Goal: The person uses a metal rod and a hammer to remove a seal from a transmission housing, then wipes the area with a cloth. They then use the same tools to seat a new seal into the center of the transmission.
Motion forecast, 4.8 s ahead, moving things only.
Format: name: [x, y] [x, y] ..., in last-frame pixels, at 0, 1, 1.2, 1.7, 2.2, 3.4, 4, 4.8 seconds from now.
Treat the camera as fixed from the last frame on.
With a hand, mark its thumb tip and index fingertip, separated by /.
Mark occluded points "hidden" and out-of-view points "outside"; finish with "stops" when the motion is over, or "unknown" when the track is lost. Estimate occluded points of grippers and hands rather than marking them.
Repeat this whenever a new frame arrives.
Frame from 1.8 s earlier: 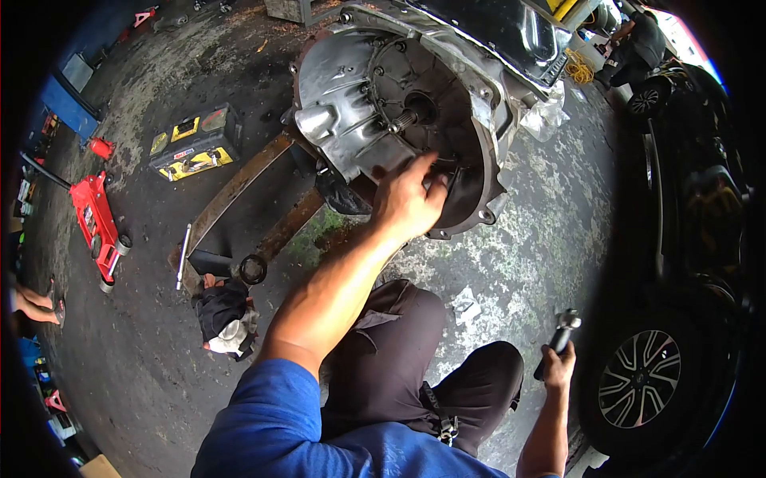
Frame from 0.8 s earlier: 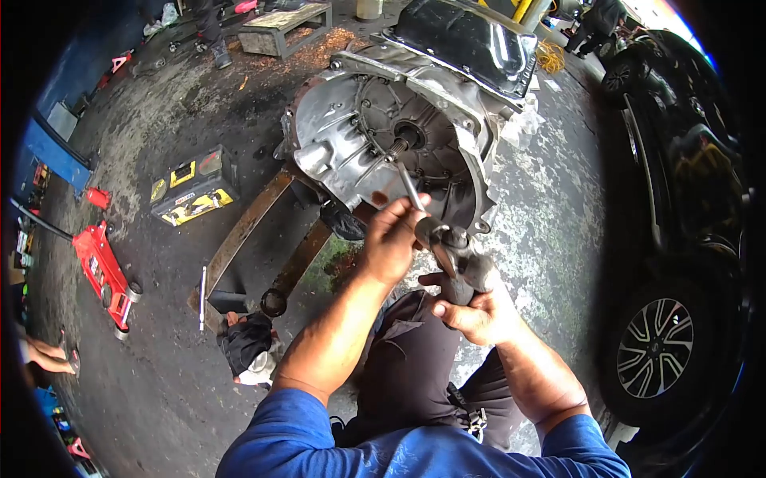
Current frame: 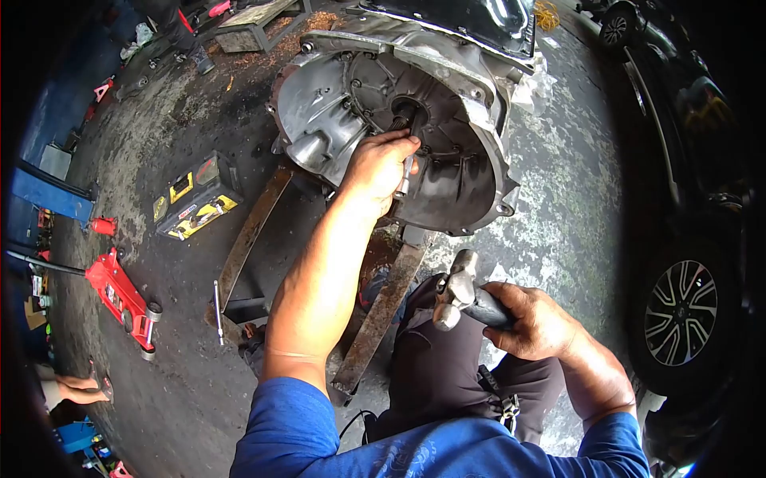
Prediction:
ball-peen hammer: [472, 299] [407, 244] [405, 243] [397, 246] [401, 247] [399, 234] [383, 248] [388, 246]
metal rod: [408, 161] [404, 159] [404, 157] [405, 159] [405, 157] [390, 150] [390, 151] [386, 146]
left hand: [415, 140]/[416, 137] [418, 137]/[416, 136] [418, 137]/[417, 136] [416, 135]/[416, 133] [418, 135]/[420, 137] [402, 122]/[406, 132] [403, 124]/[407, 138] [393, 120]/[398, 130]
right hand: [494, 334]/[483, 288] [440, 279]/[433, 228] [437, 276]/[428, 229] [431, 277]/[422, 230] [436, 276]/[422, 231] [439, 267]/[423, 215] [430, 275]/[412, 224] [433, 276]/[412, 222]

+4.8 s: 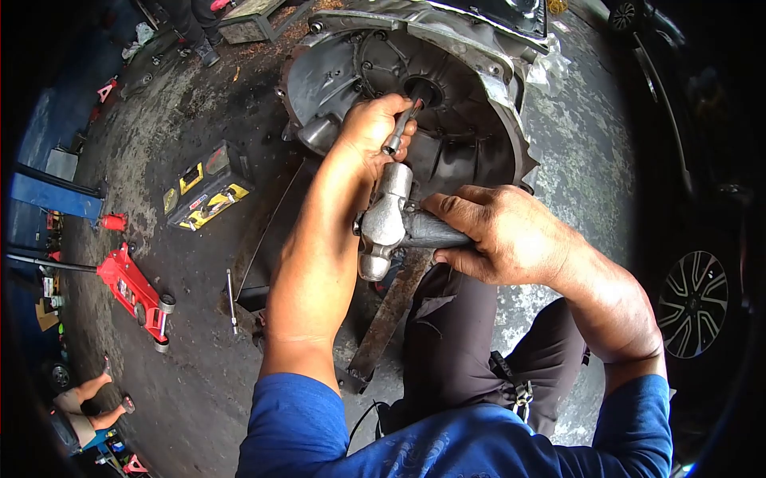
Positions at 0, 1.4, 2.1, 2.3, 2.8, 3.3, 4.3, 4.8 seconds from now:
ball-peen hammer: [406, 227] [379, 234] [381, 215] [379, 190] [366, 223] [373, 223] [358, 198] [368, 274]
metal rod: [401, 127] [395, 123] [390, 119] [392, 114] [388, 117] [377, 124] [382, 115] [368, 133]
left hand: [407, 100]/[413, 110] [403, 97]/[405, 117] [396, 95]/[408, 104] [393, 96]/[401, 109] [391, 94]/[400, 105] [383, 98]/[381, 123] [381, 102]/[404, 98] [370, 110]/[386, 102]
right hand: [453, 257]/[431, 202] [434, 259]/[416, 214] [434, 244]/[411, 193] [428, 221]/[408, 177] [417, 251]/[397, 197] [423, 255]/[409, 211] [403, 231]/[388, 188] [420, 297]/[393, 248]

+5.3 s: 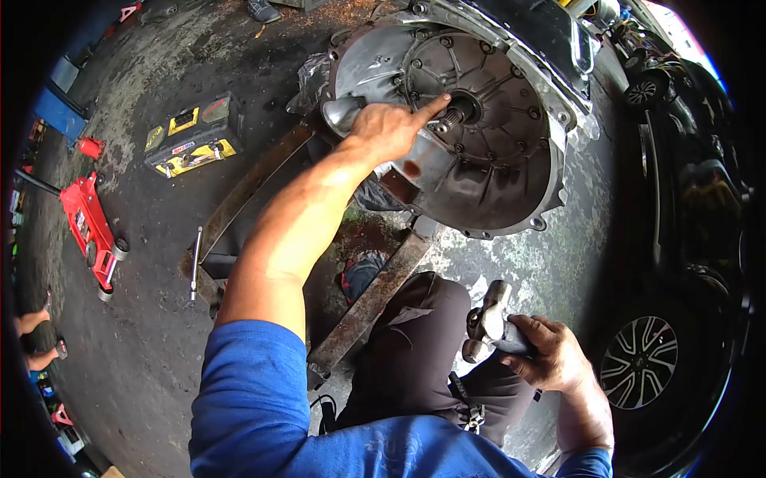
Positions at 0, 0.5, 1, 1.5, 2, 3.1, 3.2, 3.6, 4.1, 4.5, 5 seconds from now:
ball-peen hammer: [498, 327] [503, 331] [510, 336] [510, 334] [510, 333] [510, 335] [512, 335] [514, 339] [522, 344] stops
metal rod: [428, 135] [445, 141] [479, 155] [481, 150] [457, 154] [436, 144] [441, 143] [465, 157] [478, 141] [467, 155] [440, 135]
left hand: [406, 127]/[443, 99] [426, 154]/[430, 126] [458, 173]/[464, 118] [467, 173]/[468, 110] [440, 171]/[451, 123] [422, 158]/[425, 128] [427, 157]/[428, 128] [452, 176]/[456, 123] [474, 160]/[464, 98] [454, 173]/[467, 123] [428, 155]/[434, 120]

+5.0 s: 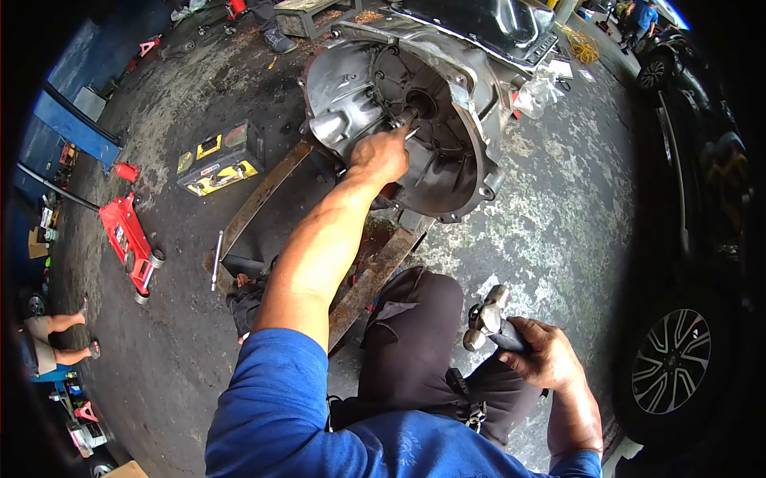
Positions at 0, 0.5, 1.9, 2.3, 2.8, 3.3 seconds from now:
ball-peen hammer: [497, 326] [500, 324] [513, 323] [583, 350] [686, 385] hidden
metal rod: [409, 134] [303, 190] [195, 315] [273, 352] [680, 254] [701, 134]
black and white cloth: [245, 307] [245, 307] [245, 307] [254, 441] [677, 348] [710, 207]
left hand: [399, 153]/[404, 121] [311, 207]/[317, 192] [205, 289]/[205, 307] [251, 377]/[257, 388] [685, 310]/[681, 312] [715, 168]/[713, 170]
right hand: [504, 360]/[512, 320] [502, 354]/[509, 318] [526, 361]/[524, 323] [586, 395]/[582, 335] [703, 347]/[675, 333] [731, 220]/[720, 224]

